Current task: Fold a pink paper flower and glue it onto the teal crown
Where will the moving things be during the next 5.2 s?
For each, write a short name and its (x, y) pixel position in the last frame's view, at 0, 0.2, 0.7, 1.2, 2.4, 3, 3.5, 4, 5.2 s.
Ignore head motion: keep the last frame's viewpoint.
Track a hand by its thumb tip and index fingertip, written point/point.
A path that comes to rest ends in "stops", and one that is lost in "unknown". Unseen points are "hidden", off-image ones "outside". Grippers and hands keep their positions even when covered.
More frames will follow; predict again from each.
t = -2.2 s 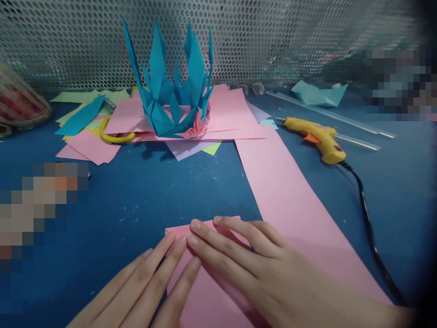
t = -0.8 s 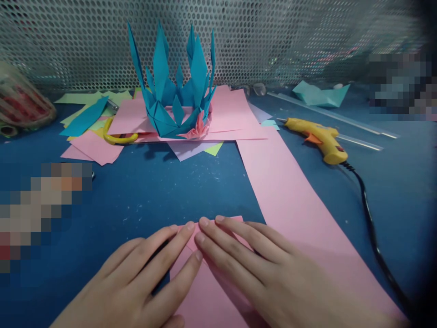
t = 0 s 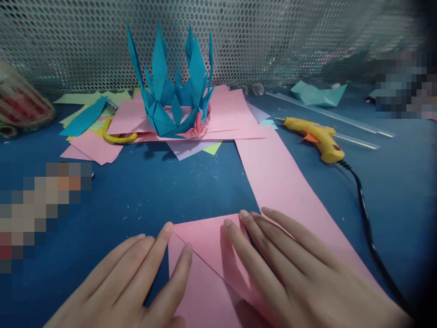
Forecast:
large pink paper sheet: (208, 299) (208, 301) (208, 302) (218, 304) outside outside hidden (143, 310) outside
right hand: (265, 267)/(228, 231) (259, 265)/(226, 228) (243, 263)/(220, 225) (240, 258)/(205, 234) (246, 198)/(229, 184) (229, 272)/(242, 237) unknown

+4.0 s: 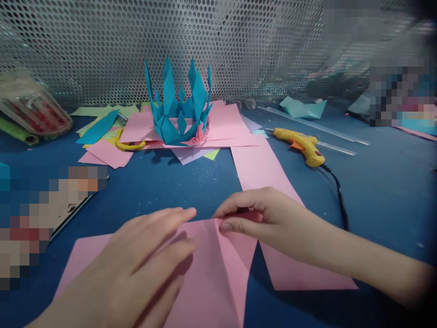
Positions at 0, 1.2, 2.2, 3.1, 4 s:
large pink paper sheet: (160, 278) (151, 301) (154, 302) (154, 306) (129, 280)
left hand: (172, 269)/(203, 250) (188, 267)/(194, 263) (192, 261)/(192, 273) (188, 264)/(194, 277) (183, 265)/(202, 230)
right hand: (214, 223)/(213, 227) (198, 267)/(194, 271) (199, 263)/(196, 269) (200, 265)/(201, 270) (224, 211)/(218, 220)

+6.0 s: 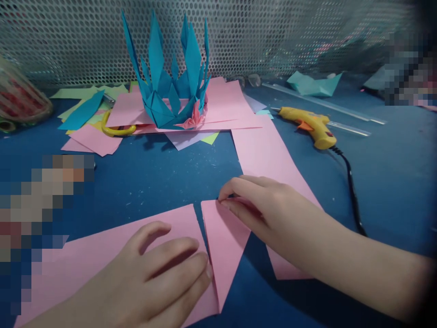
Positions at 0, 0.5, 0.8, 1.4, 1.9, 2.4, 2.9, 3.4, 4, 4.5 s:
large pink paper sheet: (116, 269) (116, 266) (116, 268) (117, 251) stops
small pink paper square: (225, 241) (227, 241) (226, 240) (222, 211) (218, 201) (224, 197) (224, 197) (226, 197) stops
left hand: (181, 276)/(209, 283) (197, 302)/(215, 299) (196, 299)/(217, 299) (177, 271)/(207, 261) (179, 265)/(201, 226) (176, 258)/(213, 253) (181, 263)/(212, 255) (178, 264)/(214, 259) (180, 271)/(217, 265) (180, 275)/(218, 265)
right hand: (230, 198)/(223, 207) (231, 195)/(224, 204) (232, 197)/(225, 205) (229, 172)/(230, 160) (218, 220)/(206, 211) (227, 232)/(211, 240) (228, 228)/(213, 238) (234, 230)/(215, 241) (235, 231)/(217, 242) (235, 229)/(218, 241)

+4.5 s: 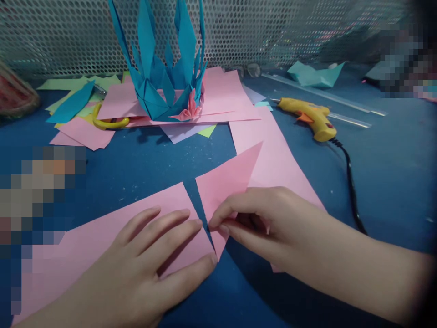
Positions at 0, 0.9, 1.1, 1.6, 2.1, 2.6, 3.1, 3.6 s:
small pink paper square: (225, 190) (226, 186) (220, 185) (205, 206) (185, 184) (188, 206) (201, 204) (200, 240)
left hand: (175, 271)/(214, 259) (174, 269)/(213, 260) (166, 261)/(205, 254) (181, 262)/(179, 281) (168, 238)/(140, 277) (170, 255)/(146, 288) (160, 255)/(189, 244) (169, 280)/(190, 240)
right hand: (231, 223)/(214, 236) (229, 216)/(212, 226) (224, 217)/(207, 221) (203, 263)/(189, 287) (260, 126)/(266, 121) (204, 233)/(186, 173) (217, 214)/(215, 224) (224, 235)/(232, 246)

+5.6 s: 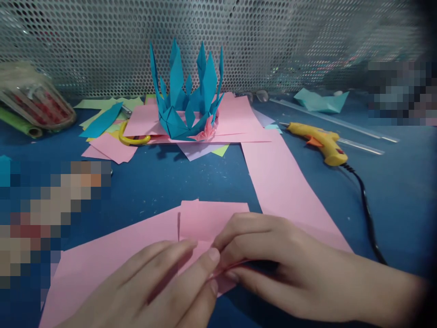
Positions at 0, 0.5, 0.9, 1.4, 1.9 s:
small pink paper square: (212, 239) (213, 231) (212, 224) stops
right hand: (229, 265)/(217, 287) (223, 222)/(222, 232) (221, 212)/(220, 221) (221, 211)/(208, 205) (246, 229)/(217, 214)

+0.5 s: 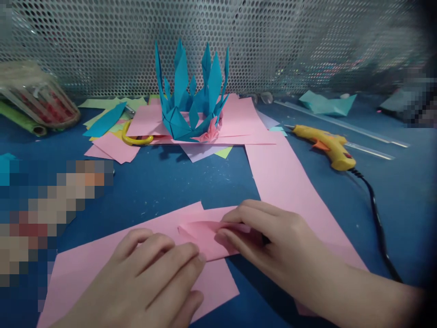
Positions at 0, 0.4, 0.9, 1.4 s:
left hand: (194, 278)/(202, 268) (190, 277)/(202, 247) (188, 278)/(201, 247) (190, 276)/(205, 247)
right hand: (225, 226)/(224, 236) (224, 216)/(222, 224) (224, 214)/(210, 207) (250, 234)/(219, 217)

